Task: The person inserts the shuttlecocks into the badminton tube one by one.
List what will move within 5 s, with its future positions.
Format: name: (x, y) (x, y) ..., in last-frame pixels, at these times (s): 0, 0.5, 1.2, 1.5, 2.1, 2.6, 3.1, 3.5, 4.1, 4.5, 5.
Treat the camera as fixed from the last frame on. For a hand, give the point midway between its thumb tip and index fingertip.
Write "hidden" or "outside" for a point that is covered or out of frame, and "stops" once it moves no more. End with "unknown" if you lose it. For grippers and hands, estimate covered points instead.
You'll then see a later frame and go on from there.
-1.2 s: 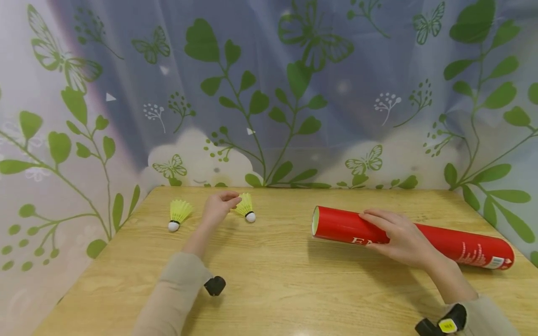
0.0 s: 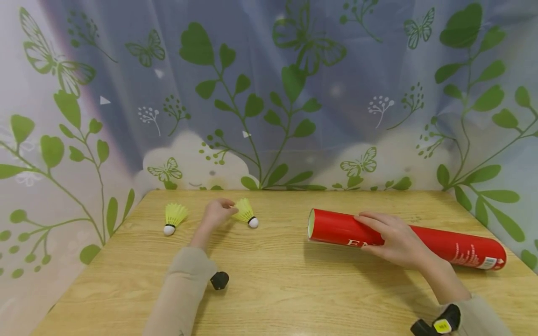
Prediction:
yellow shuttlecock: (246, 214) (249, 215) (256, 207) (263, 208) (283, 214) (294, 218) (305, 218) (309, 220) stops
left hand: (238, 205) (241, 207) (248, 203) (254, 205) (271, 213) (282, 217) (293, 217) (302, 220) (302, 219) (305, 221) (309, 221)

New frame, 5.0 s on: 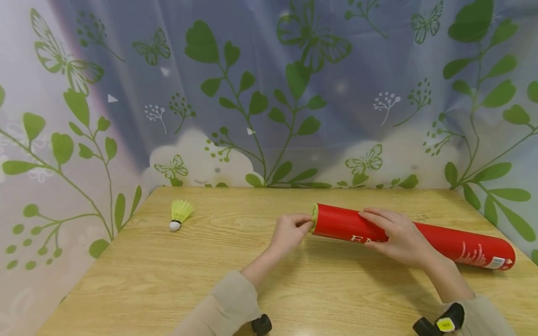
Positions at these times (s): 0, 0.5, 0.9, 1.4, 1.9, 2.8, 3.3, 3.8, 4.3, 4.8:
left hand: (313, 219) (314, 221) (314, 222) (313, 221) (295, 215) (218, 202) (191, 196) (181, 197) (181, 195) (186, 198)

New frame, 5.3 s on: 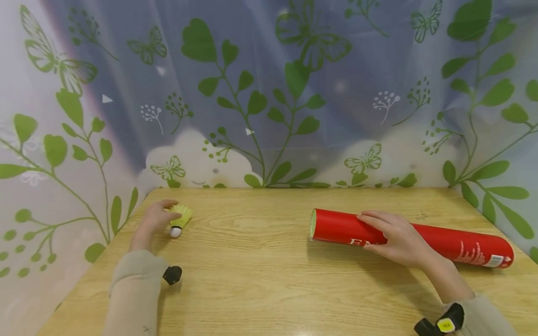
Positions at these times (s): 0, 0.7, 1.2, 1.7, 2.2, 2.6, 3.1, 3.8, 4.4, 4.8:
yellow shuttlecock: (180, 219) (180, 224) (187, 217) (206, 211) (227, 205) (238, 208) (255, 208) (277, 211) (291, 213) (303, 214)
left hand: (185, 206) (184, 208) (187, 202) (203, 199) (222, 196) (232, 200) (247, 201) (266, 204) (279, 206) (289, 208)

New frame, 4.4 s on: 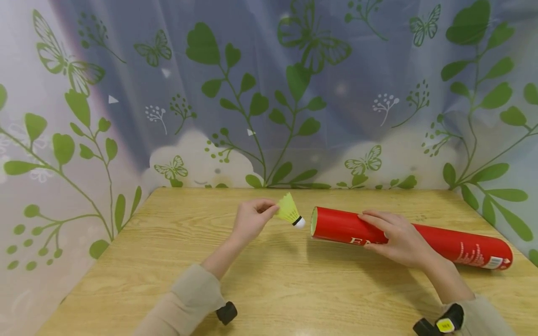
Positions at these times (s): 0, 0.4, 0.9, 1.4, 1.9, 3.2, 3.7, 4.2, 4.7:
yellow shuttlecock: (290, 211) (301, 211) (308, 215) (310, 219) (313, 219) (317, 212) (317, 213) hidden hidden
left hand: (279, 206) (289, 207) (298, 214) (302, 220) (306, 221) (315, 219) (316, 221) stops

